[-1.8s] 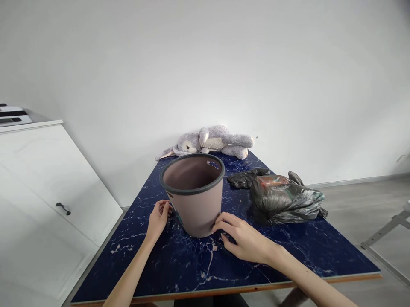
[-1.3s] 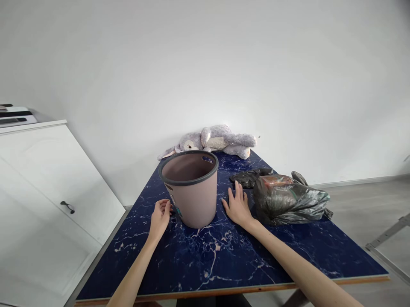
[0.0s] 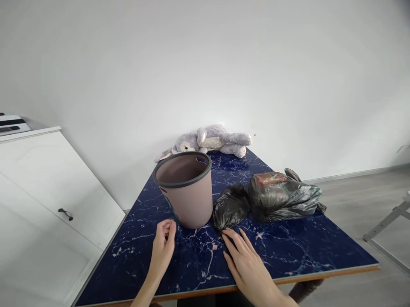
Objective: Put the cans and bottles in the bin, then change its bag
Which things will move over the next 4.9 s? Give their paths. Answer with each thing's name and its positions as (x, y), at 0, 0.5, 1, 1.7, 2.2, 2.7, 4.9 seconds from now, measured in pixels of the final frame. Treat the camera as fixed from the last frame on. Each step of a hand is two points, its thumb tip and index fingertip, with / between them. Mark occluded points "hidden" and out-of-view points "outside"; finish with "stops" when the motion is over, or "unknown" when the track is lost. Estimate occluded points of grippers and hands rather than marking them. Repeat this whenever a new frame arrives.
empty black bin bag: (231, 207) (212, 240) (203, 247) (199, 259) (194, 251) (168, 249) hidden
left hand: (176, 223)/(175, 223) (195, 239)/(194, 245) (192, 241)/(191, 248) (175, 232)/(177, 238) (162, 231)/(165, 231) (124, 249)/(134, 233) (174, 206)/(174, 234)
right hand: (228, 253)/(218, 236) (204, 305)/(185, 283) (240, 235)/(240, 224) (241, 261)/(237, 270) (216, 277)/(213, 237) (208, 297)/(220, 305) (260, 236)/(246, 229)

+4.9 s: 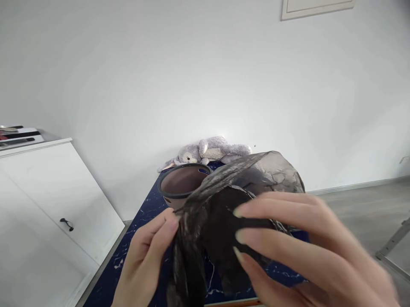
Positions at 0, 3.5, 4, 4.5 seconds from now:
mauve plastic bin with dark rim: (183, 186) (205, 219) (215, 227) (191, 206)
left hand: (183, 213)/(183, 238) (221, 234)/(220, 197) (237, 258)/(239, 206) (172, 203)/(167, 183)

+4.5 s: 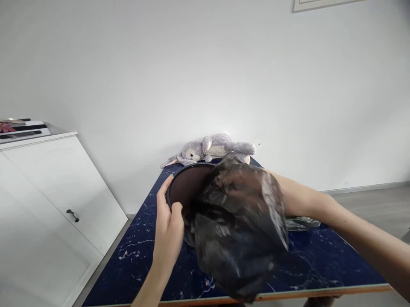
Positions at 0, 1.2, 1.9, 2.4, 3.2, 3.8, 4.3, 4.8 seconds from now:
mauve plastic bin with dark rim: (195, 200) (202, 212) (202, 212) (202, 212) (202, 212) (200, 209) (199, 206) (217, 182)
empty black bin bag: hidden (199, 199) (194, 199) (196, 199) (196, 202) (198, 200) (198, 196) (215, 170)
left hand: (177, 197)/(172, 178) (170, 194)/(164, 179) (163, 182)/(161, 186) unknown

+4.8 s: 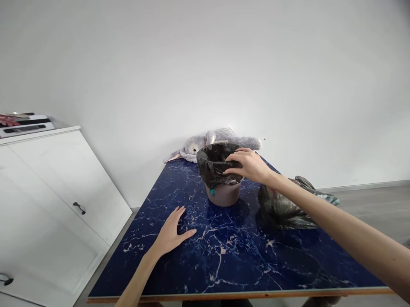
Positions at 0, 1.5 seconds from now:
mauve plastic bin with dark rim: (221, 177) (265, 161)
empty black bin bag: (220, 164) (270, 150)
left hand: (193, 231)/(186, 207) (192, 238)/(191, 218)
right hand: (224, 172)/(224, 164) (238, 226)/(234, 224)

